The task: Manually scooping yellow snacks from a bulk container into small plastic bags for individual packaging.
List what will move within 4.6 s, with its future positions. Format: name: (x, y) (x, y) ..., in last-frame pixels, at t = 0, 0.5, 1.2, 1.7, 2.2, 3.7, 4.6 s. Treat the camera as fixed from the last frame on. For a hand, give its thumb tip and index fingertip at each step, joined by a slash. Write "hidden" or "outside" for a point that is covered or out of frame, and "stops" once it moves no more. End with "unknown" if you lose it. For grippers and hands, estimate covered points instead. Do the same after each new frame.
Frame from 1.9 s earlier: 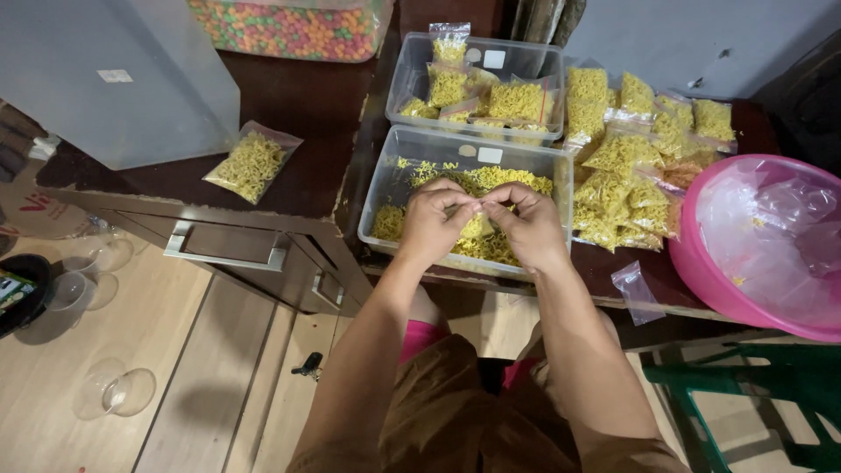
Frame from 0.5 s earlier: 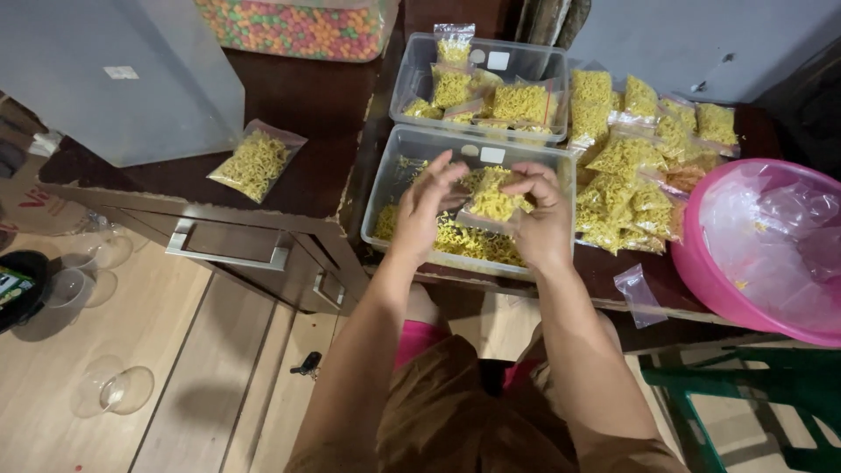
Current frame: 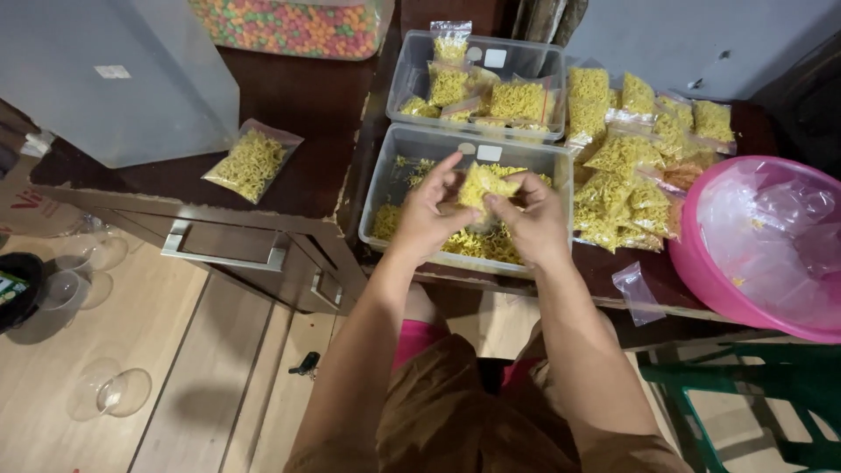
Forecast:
small zip bag of yellow snacks: (488, 188) (488, 191) (495, 226) (453, 102) stops
small zip bag for yellow snacks: hidden hidden hidden hidden hidden (497, 212) (428, 190)
left hand: (479, 218)/(456, 154) (480, 216)/(459, 157) (454, 172)/(417, 143) (454, 177)/(435, 150) (467, 186)/(461, 167) (492, 221)/(487, 219) (449, 192)/(437, 167)
right hand: (487, 197)/(498, 185) (497, 181)/(504, 170) (492, 214)/(495, 199) (626, 180)/(635, 150) (732, 264)/(723, 275) (507, 223)/(513, 195) (522, 213)/(510, 213)

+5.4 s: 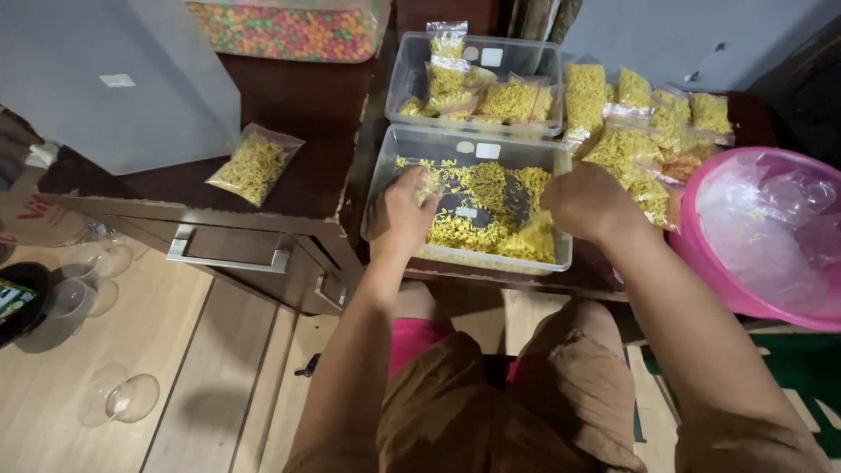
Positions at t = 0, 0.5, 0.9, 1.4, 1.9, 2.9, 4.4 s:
clear plastic spoon: (536, 218) (519, 243) (471, 225) (472, 202) (463, 181) (462, 222) (433, 184)
right hand: (559, 211)/(559, 215) (549, 232)/(550, 237) (494, 240)/(493, 244) (500, 199)/(489, 205) (487, 174)/(478, 179) (490, 226)/(481, 227) (453, 192)/(441, 198)

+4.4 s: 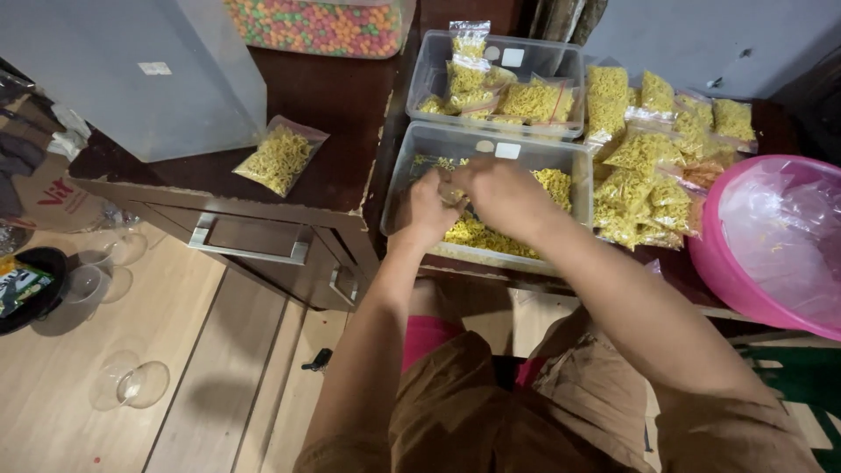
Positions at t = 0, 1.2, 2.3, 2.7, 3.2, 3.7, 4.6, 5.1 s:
clear plastic spoon: (453, 181) (486, 229) (495, 173) (488, 229) (491, 206) (458, 180) (474, 201) (486, 200)
left hand: (465, 203)/(453, 185) (451, 198)/(445, 181) (459, 202)/(450, 184) (458, 201)/(451, 183) (454, 202)/(450, 186) (461, 207)/(448, 192) (455, 210)/(463, 195) (458, 207)/(463, 200)
right hand: (473, 190)/(461, 196) (511, 229)/(498, 232) (536, 163)/(515, 161) (513, 231)/(507, 240) (518, 199)/(509, 208) (476, 193)/(465, 198) (500, 203)/(488, 204) (514, 198)/(502, 203)

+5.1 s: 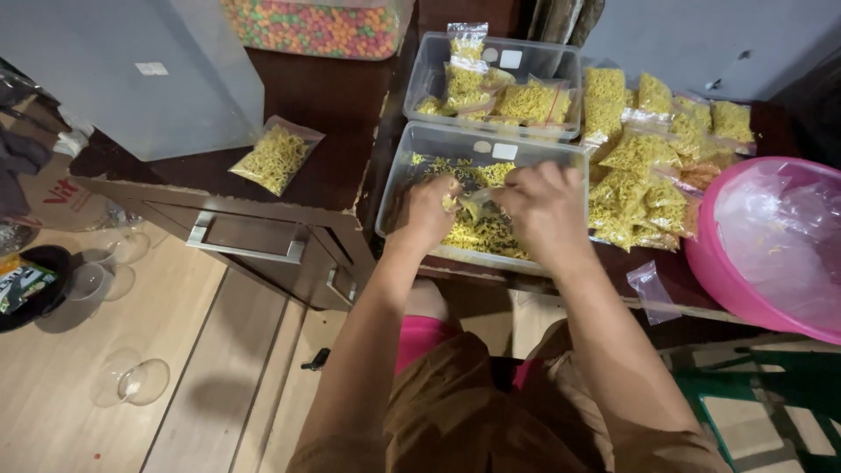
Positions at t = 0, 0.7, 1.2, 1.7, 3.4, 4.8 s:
small zip bag for yellow snacks: (451, 200) (446, 195) (450, 203) (469, 213) (493, 194) (510, 204)
left hand: (453, 207)/(458, 199) (458, 212)/(453, 163) (464, 226)/(454, 154) (466, 201)/(468, 200) (466, 191)/(470, 176) (477, 199)/(468, 180)
right hand: (507, 196)/(494, 201) (477, 208)/(481, 202) (458, 210)/(458, 216) (476, 200)/(474, 200) (512, 179)/(511, 177) (531, 180)/(527, 181)

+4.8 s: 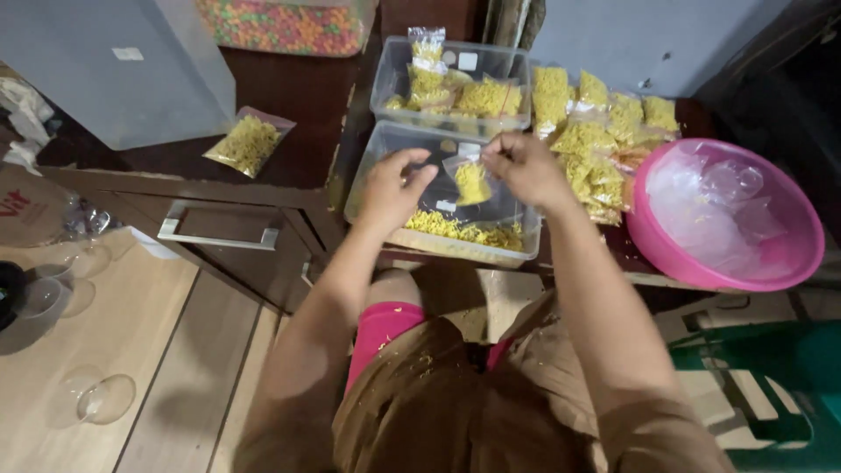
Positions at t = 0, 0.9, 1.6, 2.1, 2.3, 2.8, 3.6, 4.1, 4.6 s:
small zip bag for yellow snacks: (469, 179) (456, 197) (459, 196) (461, 173) (469, 167) (466, 176) (471, 174) (485, 74) (459, 64)
left hand: (438, 174)/(431, 158) (462, 181)/(460, 177) (460, 184)/(460, 174) (439, 166)/(443, 167) (444, 166)/(443, 159) (475, 199)/(460, 185) (471, 196)/(458, 165) (430, 152)/(412, 135) (453, 165)/(442, 156)
right hand: (486, 156)/(483, 157) (475, 176)/(469, 175) (474, 174)/(469, 174) (459, 201)/(462, 167) (466, 186)/(476, 161) (477, 174)/(490, 137) (478, 169)/(486, 153) (511, 116)/(526, 106) (467, 231)/(465, 223)

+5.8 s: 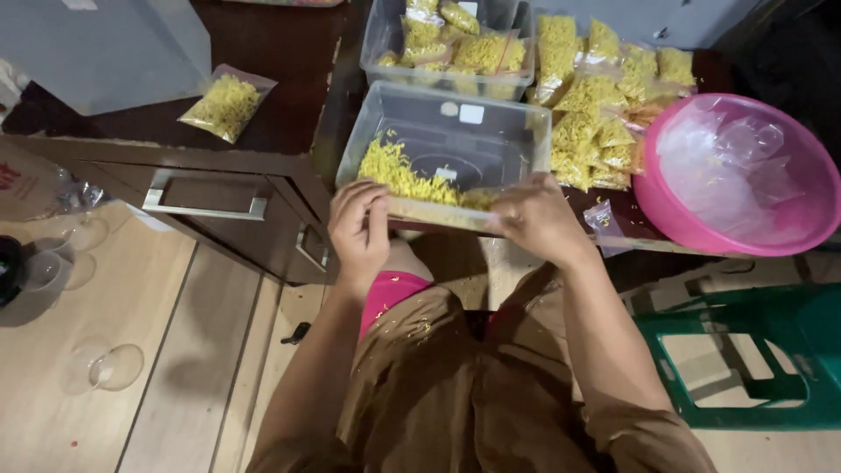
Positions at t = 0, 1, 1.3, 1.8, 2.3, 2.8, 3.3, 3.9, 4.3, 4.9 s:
clear plastic tub of loose yellow snacks: (447, 155) (449, 128) stops
clear plastic spoon: hidden (494, 153) (494, 153) (494, 153) (494, 153) hidden hidden hidden hidden (468, 165)
empty clear zip bag: hidden hidden hidden (773, 134) (694, 126) (456, 128) (444, 141) (448, 150) (445, 137) (391, 116)
left hand: (382, 196)/(389, 191) (456, 136)/(449, 127) (460, 141)/(450, 134) (470, 157)/(462, 150) (484, 148)/(477, 124) (452, 140)/(449, 144) (454, 162)/(442, 149) (469, 170)/(477, 139) (471, 160)/(468, 125) (417, 121)/(400, 91)
right hand: (490, 224)/(496, 222) (663, 167)/(650, 167) (708, 149)/(693, 153) (760, 135)/(766, 148) (696, 124)/(687, 109) (473, 110)/(471, 92) (456, 140)/(455, 141) (468, 147)/(461, 152) (474, 145)/(467, 144) (481, 173)/(475, 162)

